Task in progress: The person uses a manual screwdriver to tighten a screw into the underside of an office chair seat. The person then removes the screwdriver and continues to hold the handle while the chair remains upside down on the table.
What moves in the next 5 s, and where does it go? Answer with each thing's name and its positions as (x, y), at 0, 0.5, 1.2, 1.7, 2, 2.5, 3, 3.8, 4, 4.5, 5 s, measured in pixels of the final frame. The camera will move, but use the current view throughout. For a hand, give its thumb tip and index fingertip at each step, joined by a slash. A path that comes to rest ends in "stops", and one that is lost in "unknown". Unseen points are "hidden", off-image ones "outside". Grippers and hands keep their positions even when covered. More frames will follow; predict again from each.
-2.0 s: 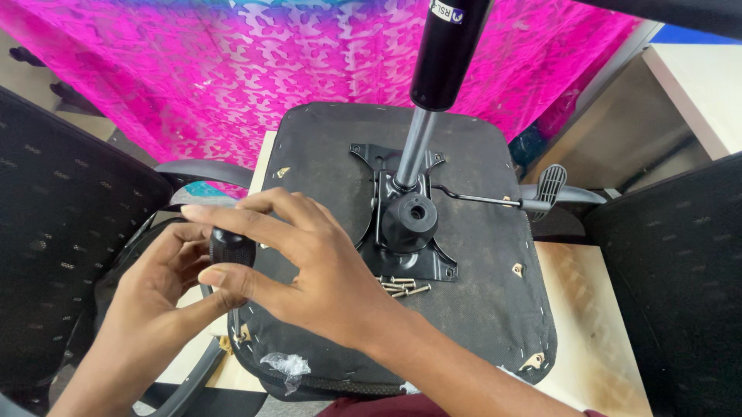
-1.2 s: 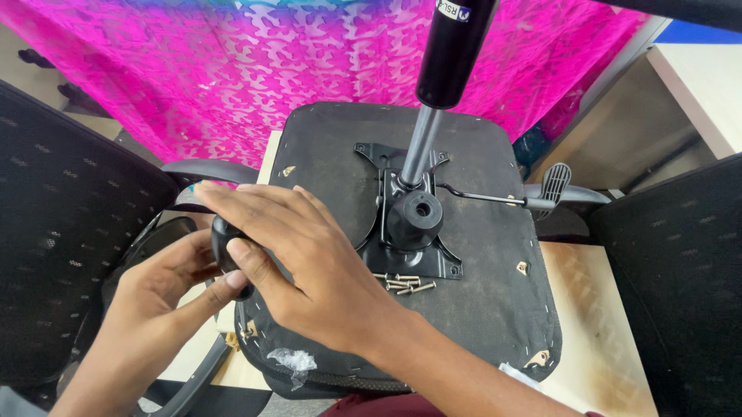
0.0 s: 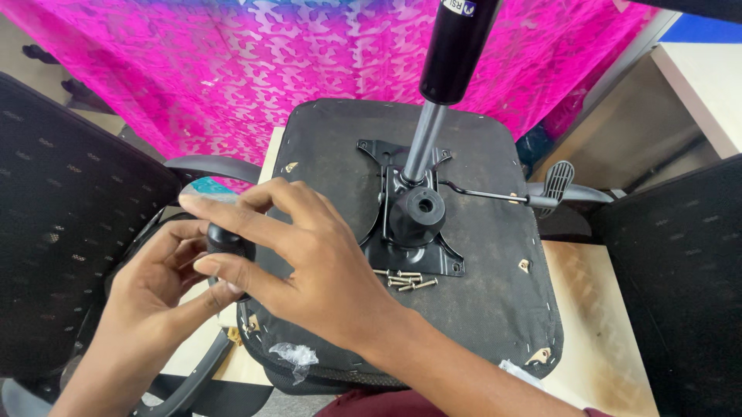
black-handled screwdriver: (232, 250) (235, 249) (225, 251) (222, 248) (231, 252) (229, 254) (223, 254) (220, 252) (217, 262) (222, 254) (222, 247)
left hand: (238, 285)/(231, 231) (235, 288)/(231, 232) (224, 286)/(229, 246) (227, 286)/(224, 237) (228, 286)/(230, 235) (231, 286)/(233, 239) (228, 285)/(227, 240) (229, 288)/(228, 242) (235, 289)/(220, 238) (239, 277)/(224, 228) (233, 276)/(211, 231)
right hand: (215, 275)/(195, 202) (218, 268)/(197, 201) (221, 260)/(198, 191) (216, 259)/(198, 193) (224, 252)/(200, 196) (220, 252)/(199, 194) (217, 254)/(193, 191) (217, 261)/(189, 188) (200, 297)/(183, 216) (206, 283)/(194, 205) (207, 267)/(191, 195)

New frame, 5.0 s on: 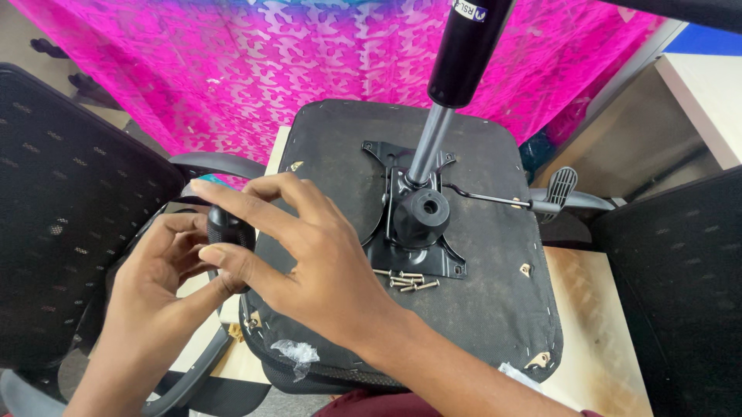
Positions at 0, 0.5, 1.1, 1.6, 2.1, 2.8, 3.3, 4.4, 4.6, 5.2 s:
black-handled screwdriver: (232, 241) (222, 250) (223, 258) (223, 260) (219, 249) (237, 243) (237, 239) (230, 239) (238, 237) (238, 238)
left hand: (240, 271)/(220, 225) (238, 275)/(231, 236) (234, 287)/(234, 241) (233, 294)/(223, 244) (227, 279)/(226, 233) (236, 277)/(227, 231) (237, 271)/(234, 225) (230, 270)/(228, 225) (234, 266)/(236, 219) (234, 263)/(244, 226)
right hand: (219, 259)/(206, 188) (220, 261)/(193, 194) (220, 268)/(200, 215) (206, 286)/(192, 220) (222, 259)/(190, 207) (225, 262)/(211, 204) (241, 240)/(225, 189) (221, 253)/(207, 197) (227, 239)/(213, 185) (232, 236)/(219, 178)

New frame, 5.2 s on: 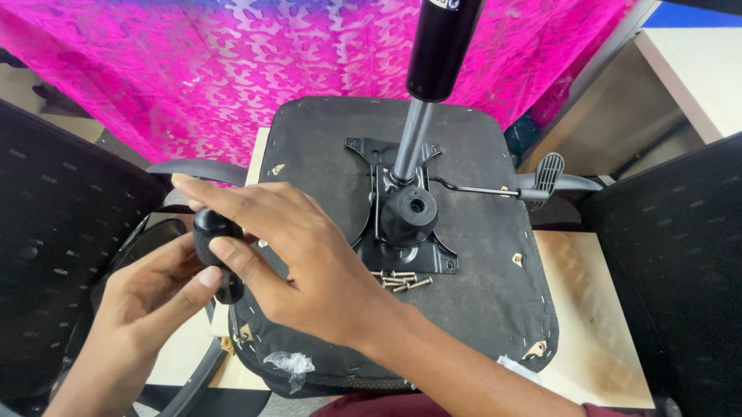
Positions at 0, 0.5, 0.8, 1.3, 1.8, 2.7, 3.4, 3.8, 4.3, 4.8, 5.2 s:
black-handled screwdriver: (219, 253) (203, 266) (203, 259) (201, 263) (197, 267) (191, 267) (197, 270) (190, 279) (183, 287) (175, 283) (180, 279)
left hand: (219, 277)/(227, 238) (220, 298)/(223, 261) (222, 298)/(218, 250) (213, 302)/(216, 251) (211, 309)/(213, 254) (221, 320)/(208, 265) (215, 313)/(212, 267) (250, 337)/(241, 287) (252, 340)/(240, 324) stops
right hand: (209, 254)/(189, 195) (197, 275)/(167, 224) (192, 284)/(168, 223) (193, 284)/(157, 217) (185, 292)/(153, 234) (187, 296)/(158, 228) (183, 301)/(158, 238) (183, 306)/(152, 246) (168, 314)/(134, 262) (174, 303)/(141, 253) (180, 289)/(132, 249)

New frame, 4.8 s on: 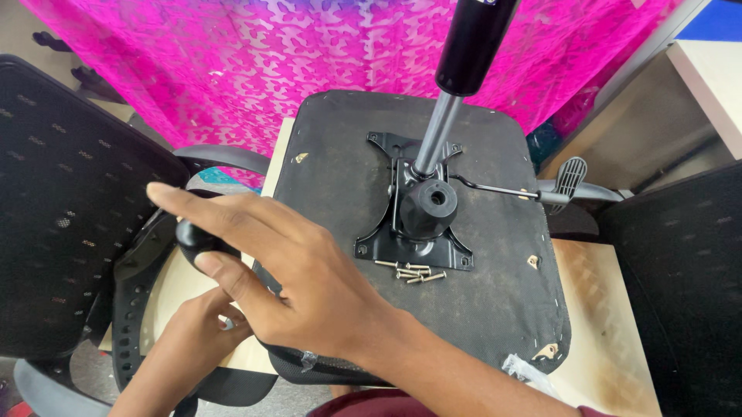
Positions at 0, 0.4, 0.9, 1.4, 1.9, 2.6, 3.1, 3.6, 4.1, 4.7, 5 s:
black-handled screwdriver: (206, 246) (211, 243) (293, 193) (240, 241) (226, 247) (203, 263) (209, 254) (209, 249) (209, 245) (223, 243) (291, 187)
silver screw: hidden hidden (254, 310) (259, 310) (253, 309) hidden hidden hidden hidden hidden (269, 290)
left hand: (259, 321)/(254, 297) (260, 320)/(258, 301) (272, 315)/(254, 308) (271, 321)/(257, 303) (256, 320)/(253, 302) (256, 328)/(253, 299) (229, 302)/(219, 275) (233, 291)/(226, 259) (231, 291)/(226, 256) (263, 316)/(254, 306) (282, 300)/(272, 293)
right hand: (204, 266)/(178, 212) (211, 252)/(170, 208) (293, 178)/(288, 138) (233, 239)/(220, 196) (217, 253)/(200, 216) (176, 284)/(157, 235) (186, 276)/(161, 214) (197, 275)/(175, 210) (206, 266)/(174, 203) (220, 250)/(199, 190) (280, 182)/(288, 135)

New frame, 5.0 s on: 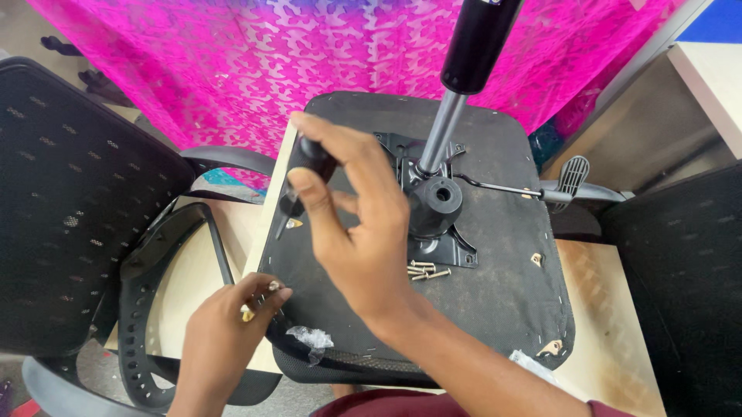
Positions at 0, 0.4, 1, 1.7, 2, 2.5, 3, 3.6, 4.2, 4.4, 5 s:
black-handled screwdriver: (300, 180) (317, 166) (307, 163) (296, 169) (284, 164) (283, 159) (286, 153) (283, 143) (277, 138) (276, 144) (272, 142)
silver screw: (275, 286) (312, 281) (361, 273) (361, 273) (361, 273) (361, 273) (361, 273) (361, 273) hidden hidden hidden
left hand: (287, 295)/(277, 289) (369, 288)/(363, 281) (344, 257)/(336, 249) (291, 218)/(284, 212) (292, 216)/(285, 212) (286, 210)/(258, 183) (285, 188)/(275, 151) (290, 178)/(271, 148) (283, 181)/(268, 156) (290, 182)/(265, 157) (289, 180)/(261, 135)
right hand: (290, 175)/(297, 129) (310, 148)/(320, 114) (299, 152)/(304, 117) (283, 147)/(283, 113) (271, 135)/(261, 100) (283, 149)/(273, 102) (274, 149)/(262, 111) (269, 136)/(257, 89) (262, 137)/(259, 78) (259, 154)/(262, 94) (260, 142)/(253, 76)

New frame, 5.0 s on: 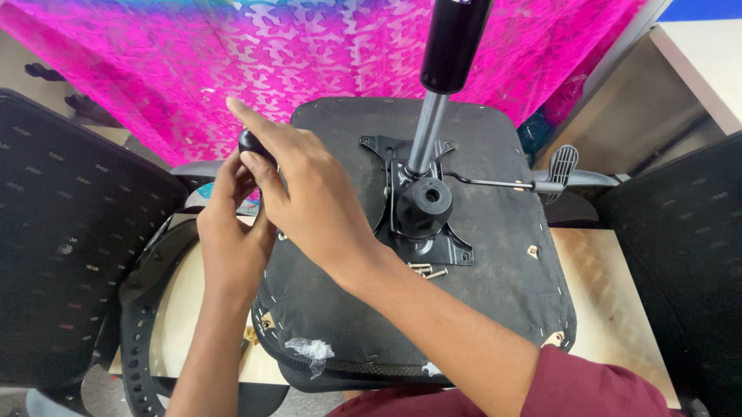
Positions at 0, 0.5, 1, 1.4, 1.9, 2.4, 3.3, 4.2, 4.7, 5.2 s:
left hand: (276, 192)/(244, 151) (275, 186)/(247, 143) (277, 181)/(249, 143) (281, 177)/(247, 147) (288, 183)/(253, 144) (290, 182)/(253, 142) (287, 181)/(251, 159) (288, 183)/(255, 168) (288, 184)/(254, 162) (291, 178)/(255, 152)
right hand: (241, 157)/(229, 93) (244, 149)/(235, 95) (244, 152)/(246, 113) (233, 164)/(238, 130) (254, 162)/(249, 123) (245, 153)/(245, 113) (231, 180)/(232, 140) (242, 177)/(247, 126) (254, 173)/(253, 124) (247, 180)/(241, 125)

